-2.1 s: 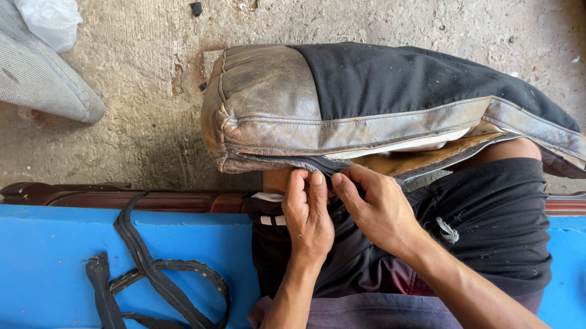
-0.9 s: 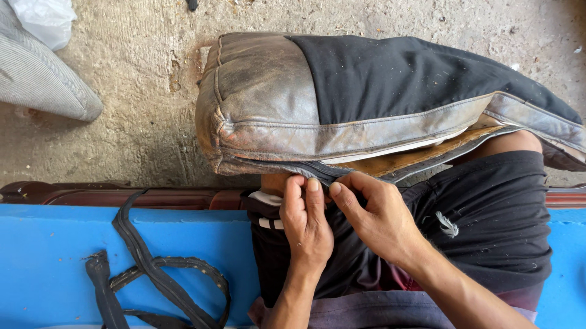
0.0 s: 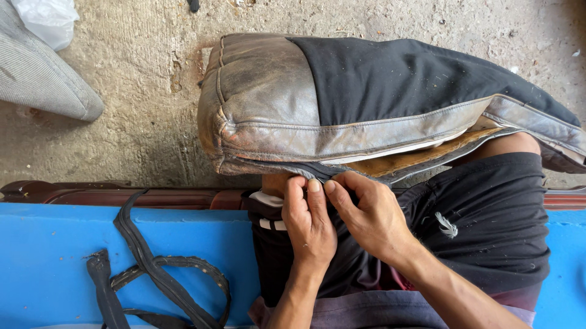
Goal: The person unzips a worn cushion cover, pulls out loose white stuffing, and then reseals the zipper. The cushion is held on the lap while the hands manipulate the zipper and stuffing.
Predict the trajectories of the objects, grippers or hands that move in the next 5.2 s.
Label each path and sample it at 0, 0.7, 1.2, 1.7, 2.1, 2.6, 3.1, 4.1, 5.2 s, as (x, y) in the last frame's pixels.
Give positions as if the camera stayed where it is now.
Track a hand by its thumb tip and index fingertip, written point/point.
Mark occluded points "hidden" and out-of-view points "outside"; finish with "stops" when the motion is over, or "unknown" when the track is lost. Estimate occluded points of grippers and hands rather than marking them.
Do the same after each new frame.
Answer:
small dark thread snips: hidden hidden hidden (353, 176) (355, 203) (381, 206) (376, 152) hidden hidden
black zipper tape: (320, 171) (319, 171) (320, 168) (321, 168) (327, 176) (331, 187) (319, 170) (318, 169) (317, 175)
left hand: (315, 181)/(318, 184) (313, 181)/(316, 182) (315, 181)/(318, 183) (317, 179)/(319, 182) (322, 183)/(327, 194) (321, 174)/(339, 180) (320, 178)/(338, 198) (320, 176)/(337, 198) (315, 190)/(333, 209)
right hand: (331, 184)/(333, 189) (329, 182)/(333, 196) (328, 181)/(335, 192) (338, 179)/(346, 164) (337, 213)/(350, 206) (361, 207)/(368, 198) (347, 154)/(363, 158) (342, 159)/(355, 173) (333, 160)/(341, 175)

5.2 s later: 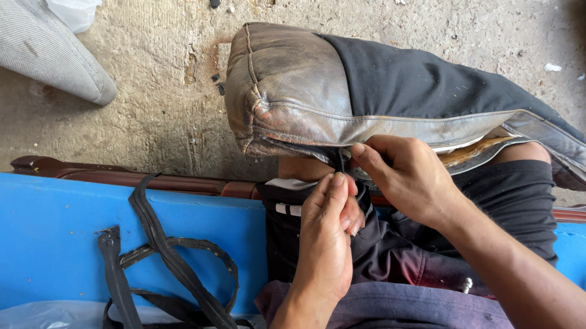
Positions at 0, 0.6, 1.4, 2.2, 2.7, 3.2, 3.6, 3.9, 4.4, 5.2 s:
worn brown leather and black fabric cushion: (392, 99) (392, 99) (398, 98) (408, 98) (406, 99) (399, 104) (394, 105) stops
black zipper tape: (338, 162) (335, 169) (334, 169) (325, 175) (319, 176) (355, 173) (361, 171) (359, 171) (358, 172) (361, 177)
left hand: (335, 176)/(352, 195) (334, 184)/(351, 204) (334, 189)/(352, 207) (317, 197)/(335, 210) (308, 197)/(320, 207) (367, 193)/(393, 202) (374, 192)/(399, 202) (371, 191)/(398, 200) (371, 192)/(398, 200) (372, 198)/(397, 208)
right hand: (354, 148)/(359, 165) (354, 156)/(363, 168) (347, 154)/(355, 161) (361, 174)/(364, 161) (339, 195)/(343, 174) (378, 206)/(375, 175) (385, 197)/(382, 176) (384, 193)/(380, 177) (380, 197)/(379, 184) (379, 192)/(383, 184)

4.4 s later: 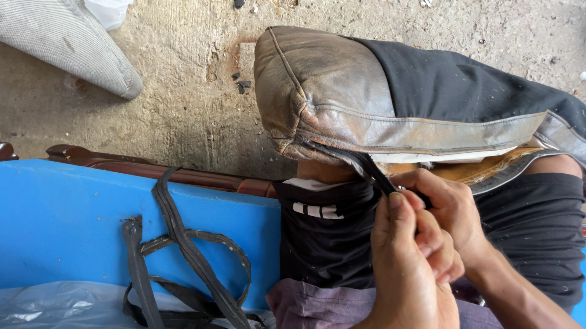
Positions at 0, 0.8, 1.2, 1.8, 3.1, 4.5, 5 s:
worn brown leather and black fabric cushion: (417, 106) (415, 108) (417, 107) (427, 104) (465, 85) (384, 76) (388, 71)
small dark thread snips: hidden hidden hidden (400, 177) (459, 115) (390, 128) (387, 125)
black zipper tape: (378, 175) (382, 180) (374, 184) (346, 184) (398, 121) (361, 89) (360, 85)
left hand: (392, 196)/(419, 205) (392, 202)/(418, 212) (385, 203)/(412, 215) (340, 202)/(359, 215) (375, 138)/(360, 138) (355, 109)/(324, 132) (349, 107)/(319, 131)
right hand: (399, 200)/(398, 187) (397, 195)/(402, 188) (392, 197)/(388, 193) (403, 184)/(395, 178) (433, 114)/(430, 110) (362, 140)/(373, 127) (357, 139)/(368, 122)

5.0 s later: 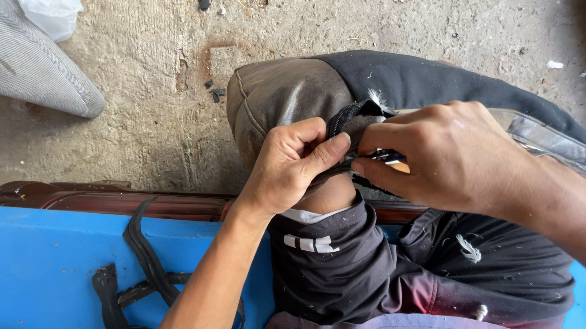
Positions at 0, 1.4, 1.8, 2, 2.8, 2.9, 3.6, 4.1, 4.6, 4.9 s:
worn brown leather and black fabric cushion: (385, 101) (433, 132) (442, 136) (438, 129) (422, 141) (420, 141) (395, 132) stops
small dark thread snips: (385, 157) (352, 213) (347, 219) (346, 218) (370, 213) (370, 220) hidden hidden hidden hidden
black zipper tape: (355, 116) (367, 125) (402, 139) (376, 164) (345, 189) (346, 195) (332, 203) (334, 209) (331, 212) (331, 213)
left hand: (344, 142)/(312, 166) (334, 115)/(334, 143) (372, 139)/(347, 153) (327, 163)/(316, 188) (340, 205)/(333, 214) (342, 211)/(334, 219) (339, 220)/(334, 224) (336, 223)/(331, 233) (335, 226)/(331, 232) (331, 230)/(328, 240)
right hand: (355, 173)/(364, 152) (350, 223)/(368, 214) (352, 232)/(363, 215) (351, 231)/(362, 214) (374, 231)/(366, 213) (378, 224)/(359, 220) (354, 217)/(359, 223) (351, 220)/(355, 227) (346, 224)/(350, 230) (345, 228)/(351, 230)

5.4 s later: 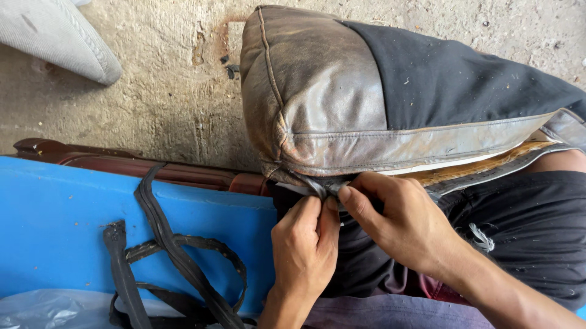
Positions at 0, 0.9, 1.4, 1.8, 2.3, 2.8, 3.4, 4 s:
worn brown leather and black fabric cushion: (408, 101) (410, 101) (418, 101) (424, 99) (422, 100) (418, 103) stops
black zipper tape: (333, 182) (341, 180) (342, 178) (341, 178) (334, 179) (339, 182) (345, 179) (327, 179)
left hand: (333, 199)/(329, 209) (332, 199)/(327, 212) (331, 200)/(328, 210) (332, 200)/(329, 209) (335, 202)/(329, 208) (329, 207)/(325, 217) (330, 209)/(324, 218) (329, 208)/(322, 222)
right hand: (342, 191)/(349, 198) (348, 194)/(354, 206) (341, 189)/(344, 199) (343, 187)/(340, 201) (337, 187)/(337, 204) (339, 192)/(341, 210) (336, 193)/(339, 207) (328, 185)/(336, 203)

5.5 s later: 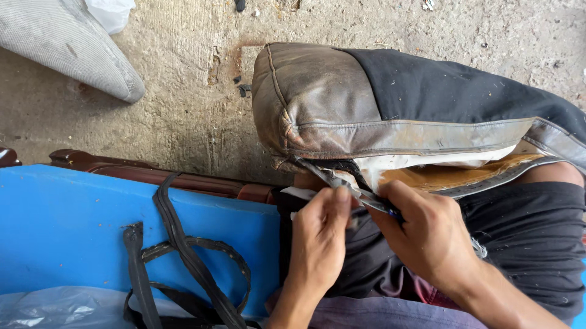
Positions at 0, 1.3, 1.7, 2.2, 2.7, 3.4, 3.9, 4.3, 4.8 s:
worn brown leather and black fabric cushion: (414, 116) (415, 110) (412, 104) (415, 105) (413, 106) (413, 108) (415, 108) (415, 109) (413, 114)
black zipper tape: (342, 168) (332, 167) (333, 161) (332, 168) (330, 167) (325, 172) (324, 172) (319, 176) (314, 192)
left hand: (345, 188)/(351, 216) (343, 165)/(361, 175) (345, 165)/(363, 177) (338, 172)/(358, 185) (338, 173)/(359, 181) (329, 179)/(345, 195) (324, 183)/(342, 201) (317, 191)/(336, 209) (311, 208)/(330, 230)
right hand: (374, 209)/(382, 197) (363, 158)/(366, 173) (367, 158)/(376, 168) (361, 163)/(372, 168) (355, 161)/(369, 173) (351, 164)/(367, 176) (350, 163)/(362, 177) (343, 168)/(359, 180) (343, 176)/(356, 186)

